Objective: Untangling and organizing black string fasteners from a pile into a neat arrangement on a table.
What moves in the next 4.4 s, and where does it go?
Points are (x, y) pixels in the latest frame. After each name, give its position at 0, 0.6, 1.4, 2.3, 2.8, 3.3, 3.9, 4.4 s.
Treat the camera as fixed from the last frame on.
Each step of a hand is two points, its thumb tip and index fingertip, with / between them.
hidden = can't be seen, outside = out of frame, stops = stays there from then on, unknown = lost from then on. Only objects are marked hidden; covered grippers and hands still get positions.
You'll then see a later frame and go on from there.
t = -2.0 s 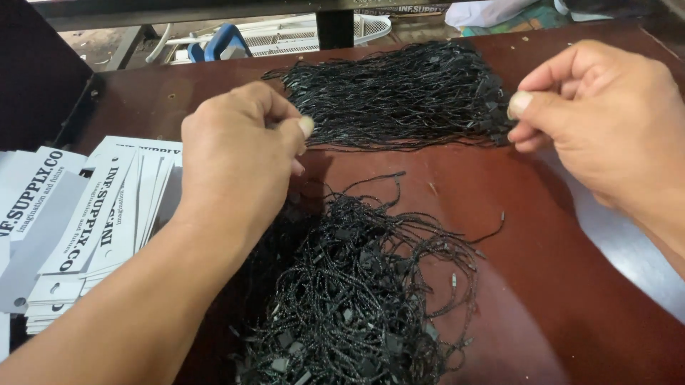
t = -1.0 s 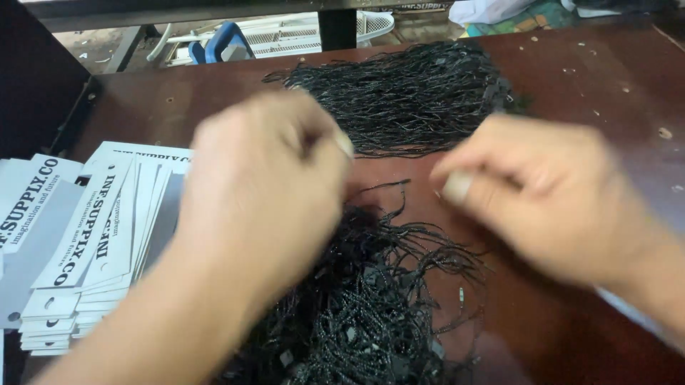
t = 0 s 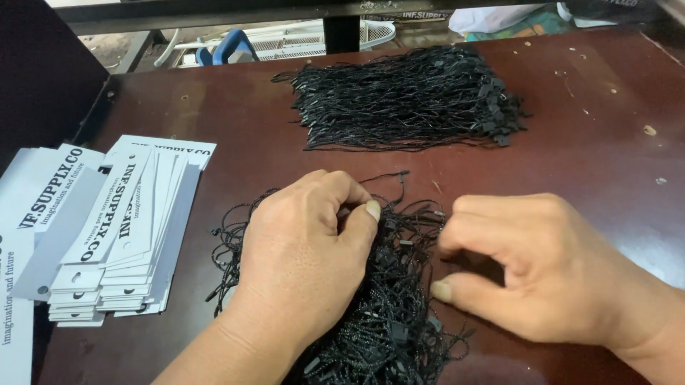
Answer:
black string fastener: hidden hidden hidden (440, 210) (449, 204) (489, 153) (432, 134) (405, 82)
left hand: (368, 205)/(364, 222) (370, 204)/(366, 224) (368, 204)/(366, 221) (365, 204)/(366, 222) (455, 220)/(435, 141) (392, 196)/(378, 224) (308, 150)/(290, 196) (294, 90)/(291, 108)
right hand: (433, 282)/(454, 268) (447, 231)/(462, 244) (440, 197)/(430, 188) (468, 198)/(449, 183) (459, 195)/(456, 193) (602, 101)/(598, 92) (564, 101)/(562, 105) (510, 52)/(508, 55)

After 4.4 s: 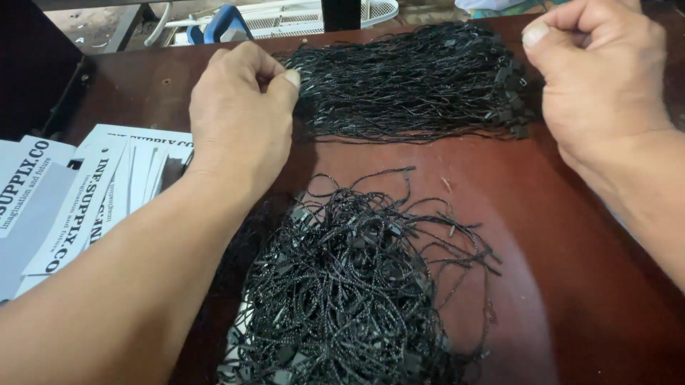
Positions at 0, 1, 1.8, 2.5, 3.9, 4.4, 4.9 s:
black string fastener: hidden hidden hidden hidden (482, 106) (456, 128) (499, 161)
left hand: (286, 72)/(284, 92) (272, 92)/(279, 77) (375, 196)/(382, 203) (380, 200)/(385, 205) (442, 133)/(439, 151) (377, 173)/(378, 163) (461, 209)/(440, 228)
right hand: (533, 28)/(531, 31) (540, 70)/(525, 53) (424, 245)/(424, 247) (424, 277)/(401, 252) (529, 88)/(543, 61) (546, 113)/(549, 105) (558, 119)/(563, 119)

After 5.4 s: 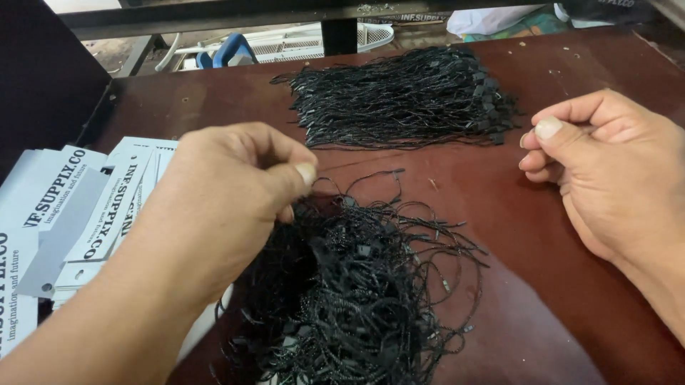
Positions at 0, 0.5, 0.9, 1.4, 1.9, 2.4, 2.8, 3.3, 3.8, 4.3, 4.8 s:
black string fastener: (423, 150) (411, 91) (402, 90) hidden hidden hidden hidden hidden hidden hidden hidden
black string fastener: hidden hidden hidden hidden hidden hidden (428, 211) (420, 205) (422, 202) (423, 192) (438, 183)
left hand: (305, 171)/(314, 184) (294, 106)/(305, 96) (301, 112)/(306, 105) (273, 111)/(301, 89) (359, 186)/(378, 185) (355, 173)/(373, 177) (422, 227)/(404, 217) (397, 207)/(392, 218) (401, 210)/(395, 223) (392, 198)/(387, 207) (470, 206)/(473, 183)
right hand: (541, 121)/(543, 121) (527, 63)/(524, 65) (504, 67)/(496, 61) (515, 73)/(503, 52) (419, 228)/(409, 227) (405, 230)/(416, 243) (441, 204)/(438, 212) (444, 212)/(441, 203) (443, 206)/(442, 191) (451, 185)/(451, 181) (449, 169)/(452, 171)

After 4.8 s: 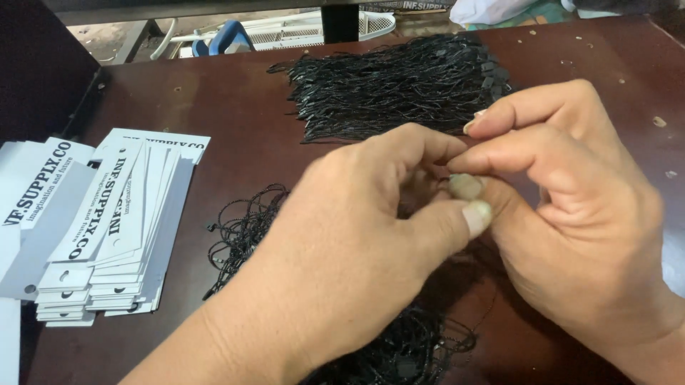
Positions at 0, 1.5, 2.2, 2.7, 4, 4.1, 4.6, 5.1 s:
black string fastener: (447, 181) (470, 181) (449, 119) (414, 69) hidden hidden hidden hidden
left hand: (484, 207)/(485, 181) (369, 260)/(348, 282) (349, 135)/(361, 163) (302, 81)/(312, 92) (391, 182)/(388, 198) stops
right hand: (460, 166)/(463, 168) (600, 99)/(602, 91) (558, 82)/(561, 87) (519, 49)/(519, 50) (434, 240)/(426, 227) (448, 290)/(433, 250) (434, 285)/(404, 256) (434, 244)/(439, 250)

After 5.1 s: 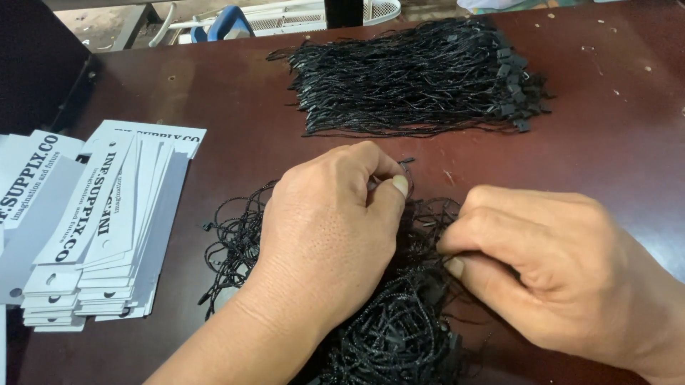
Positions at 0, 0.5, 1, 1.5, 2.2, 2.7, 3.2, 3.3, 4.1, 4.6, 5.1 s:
black string fastener: hidden hidden (444, 224) (476, 200) (491, 183) (486, 194) (492, 162) (475, 165) (517, 108) (440, 89) (423, 62)
left hand: (394, 179)/(397, 195) (396, 178)/(398, 194) (389, 151)/(401, 174) (497, 217)/(486, 190) (469, 187)/(471, 224) (402, 197)/(397, 200) (455, 169)/(463, 200) (428, 179)/(429, 202) (421, 160)/(424, 206) (306, 97)/(288, 138) (309, 75)/(311, 84)
right hand: (444, 249)/(450, 257) (435, 277)/(428, 268) (474, 224)/(445, 213) (473, 212)/(474, 194) (501, 209)/(501, 190) (561, 166)/(534, 182) (547, 146)/(521, 139) (542, 147)/(522, 137) (645, 38)/(645, 23) (581, 50)/(590, 52) (540, 41)/(536, 44)

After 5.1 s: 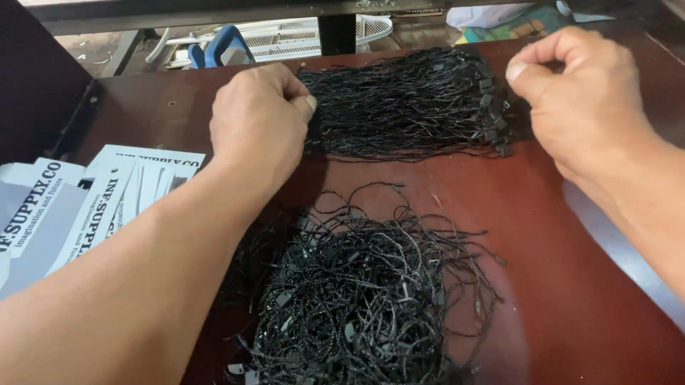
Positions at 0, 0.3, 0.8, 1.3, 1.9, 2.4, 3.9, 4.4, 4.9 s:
black string fastener: hidden hidden hidden (452, 235) (461, 221) (485, 217) (513, 187) (461, 119) (413, 67)
left hand: (305, 102)/(307, 111) (302, 101)/(299, 99) (373, 224)/(364, 235) (371, 222)/(354, 244) (366, 226)/(361, 241) (362, 229)/(362, 243) (451, 219)/(446, 268) (316, 180)/(323, 219) (300, 84)/(289, 110)
right hand: (520, 72)/(516, 75) (526, 76)/(523, 66) (445, 257)/(458, 268) (478, 238)/(467, 229) (512, 222)/(495, 206) (551, 194)/(543, 188) (593, 113)/(581, 99) (609, 46)/(606, 50) (523, 35)/(530, 41)

